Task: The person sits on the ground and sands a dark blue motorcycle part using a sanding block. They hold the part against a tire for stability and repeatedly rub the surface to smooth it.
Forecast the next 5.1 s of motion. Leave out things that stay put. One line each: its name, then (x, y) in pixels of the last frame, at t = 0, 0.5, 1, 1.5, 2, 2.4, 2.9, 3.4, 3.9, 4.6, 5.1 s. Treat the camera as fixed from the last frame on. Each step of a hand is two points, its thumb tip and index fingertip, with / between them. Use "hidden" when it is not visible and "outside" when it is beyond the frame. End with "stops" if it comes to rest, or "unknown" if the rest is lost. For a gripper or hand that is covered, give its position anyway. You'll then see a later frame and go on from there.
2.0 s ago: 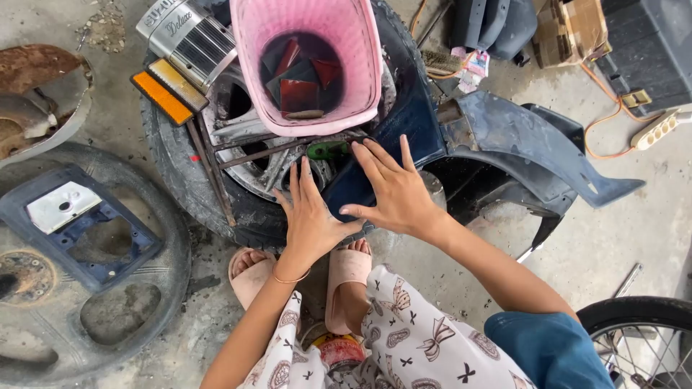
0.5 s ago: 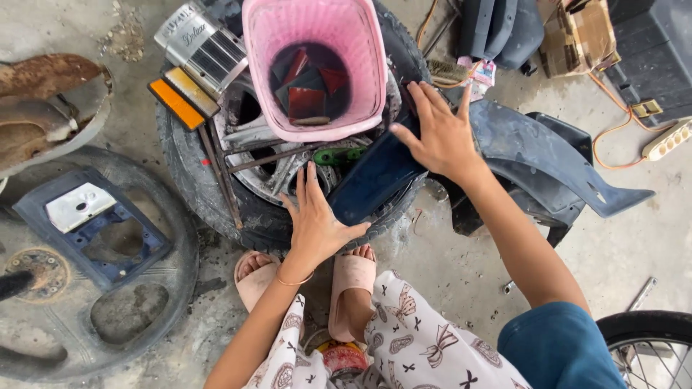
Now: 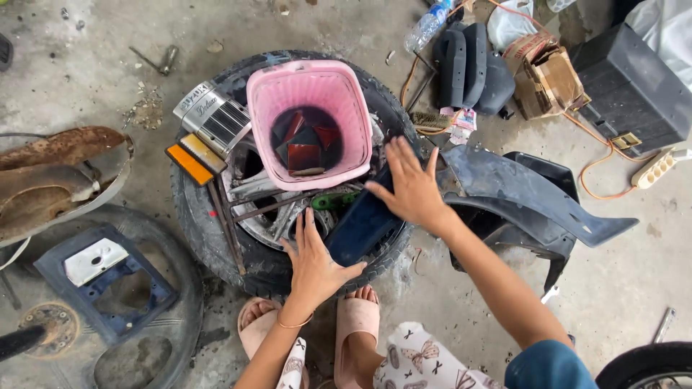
small dark folded sandpaper piece: (394, 157) (395, 169) (367, 200) (379, 175) (391, 152) (385, 160) (378, 170) (404, 163) (416, 161) (375, 230) (373, 247)
right hand: (363, 185)/(386, 147) (392, 186)/(400, 172) (357, 242)/(361, 202) (366, 205)/(386, 161) (379, 182)/(389, 149) (347, 229)/(353, 192) (359, 208)/(375, 166) (379, 205)/(403, 160) (388, 204)/(415, 160) (369, 258)/(377, 231) (372, 257)/(374, 245)

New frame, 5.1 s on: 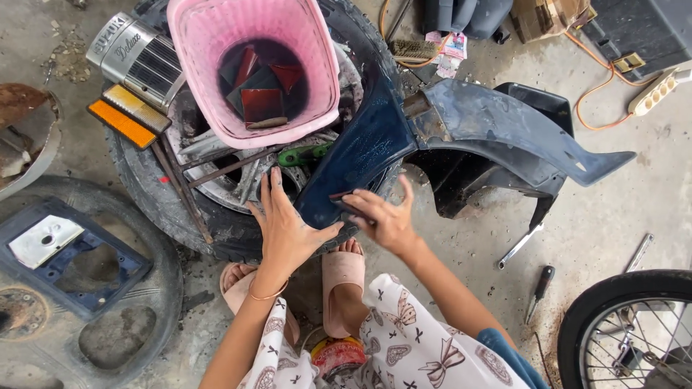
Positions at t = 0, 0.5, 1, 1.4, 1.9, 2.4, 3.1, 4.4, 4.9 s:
small dark folded sandpaper piece: (348, 204) (354, 200) (347, 197) (360, 178) (376, 163) (399, 148) (370, 174) (347, 183) (343, 180)
right hand: (348, 216)/(349, 202) (356, 211)/(353, 198) (351, 212)/(357, 208) (365, 184)/(372, 184) (385, 171)/(386, 172) (402, 154)/(409, 161) (373, 183)/(381, 185) (353, 197)/(355, 194) (339, 210)/(348, 186)

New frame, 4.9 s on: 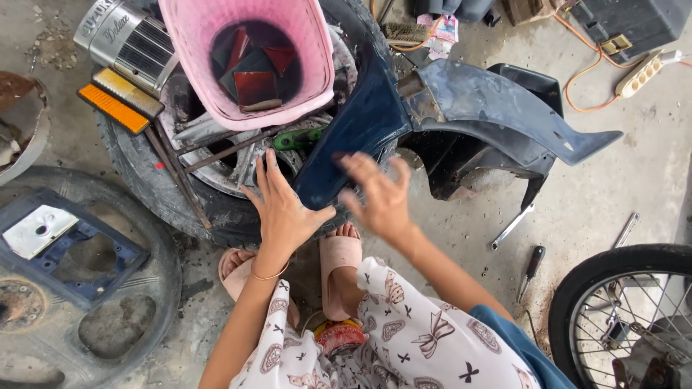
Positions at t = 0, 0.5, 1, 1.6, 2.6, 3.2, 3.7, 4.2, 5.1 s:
small dark folded sandpaper piece: (341, 160) (339, 153) (346, 132) (367, 64) (347, 83) (323, 144) (329, 162) (357, 147) (374, 146)
right hand: (336, 190)/(345, 166) (321, 212)/(335, 160) (327, 187)/(346, 133) (352, 117)/(365, 65) (323, 136)/(342, 85) (312, 222)/(318, 151) (326, 227)/(326, 162) (360, 191)/(358, 149) (389, 158)/(376, 149)

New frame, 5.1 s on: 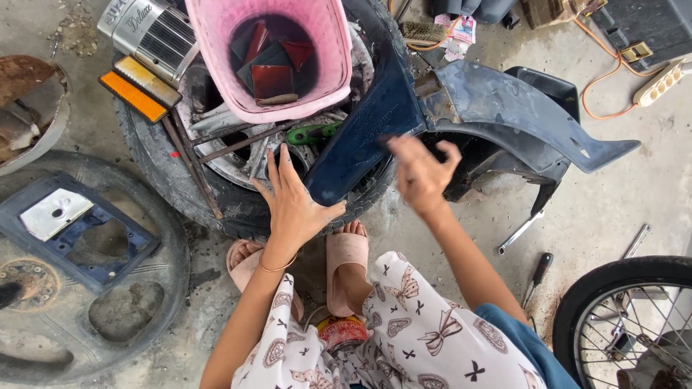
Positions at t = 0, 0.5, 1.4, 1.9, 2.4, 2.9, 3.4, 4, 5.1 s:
small dark folded sandpaper piece: (387, 143) (399, 130) (394, 122) (401, 101) (404, 73) (378, 72) (368, 73) (316, 140) (381, 54)
right hand: (402, 155)/(389, 145) (411, 140)/(403, 129) (405, 141)/(397, 122) (410, 118)/(413, 94) (371, 121)/(406, 74) (346, 130)/(374, 76) (340, 133)/(365, 77) (303, 196)/(310, 145) (361, 107)/(375, 57)

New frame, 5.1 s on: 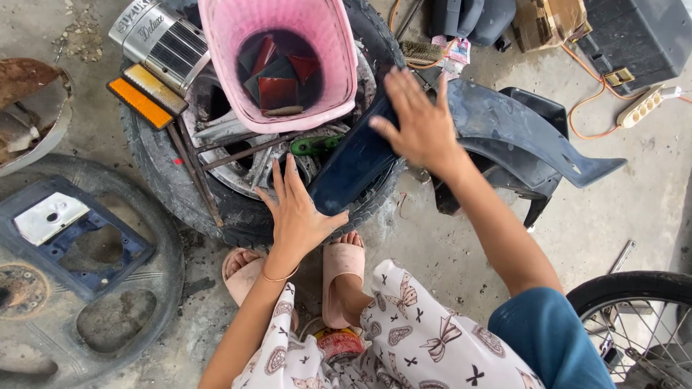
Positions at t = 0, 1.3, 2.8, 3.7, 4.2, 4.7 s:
small dark folded sandpaper piece: (389, 72) (387, 121) (346, 142) (355, 162) (373, 156) (403, 142)
right hand: (369, 121)/(383, 74) (355, 178)/(382, 126) (325, 204)/(338, 144) (344, 223)/(353, 164) (364, 200)/(372, 159) (398, 174)/(404, 143)

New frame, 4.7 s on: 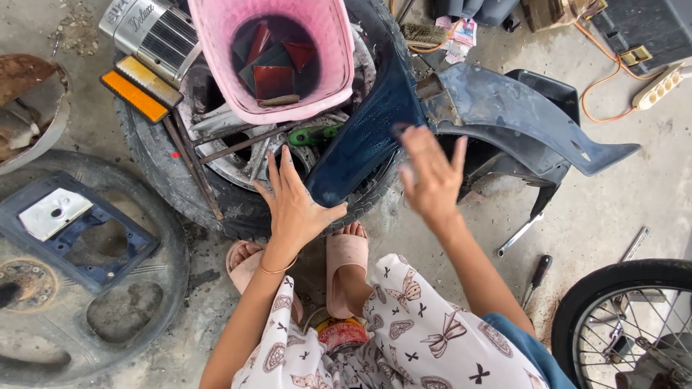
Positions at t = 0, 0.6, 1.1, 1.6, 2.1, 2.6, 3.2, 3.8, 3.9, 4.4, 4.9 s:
small dark folded sandpaper piece: (401, 131) (400, 126) (375, 130) (341, 140) (326, 148) (322, 142) (362, 92) (386, 57) (370, 86) (465, 118) (420, 169)
left hand: (356, 205)/(286, 150) (355, 204)/(288, 150) (356, 203)/(288, 149) (354, 206)/(288, 149) (356, 206)/(288, 150) (356, 207)/(288, 151) (354, 203)/(285, 150) (348, 206)/(284, 148) (354, 203)/(286, 149) (356, 203)/(295, 143) (351, 203)/(319, 155)
right hand: (396, 164)/(403, 132) (390, 163)/(396, 126) (359, 180)/(373, 135) (329, 216)/(338, 147) (322, 227)/(326, 155) (320, 211)/(321, 147) (341, 138)/(356, 94) (359, 108)/(382, 59) (338, 143)/(363, 89) (482, 113)/(474, 108) (415, 126)/(413, 154)

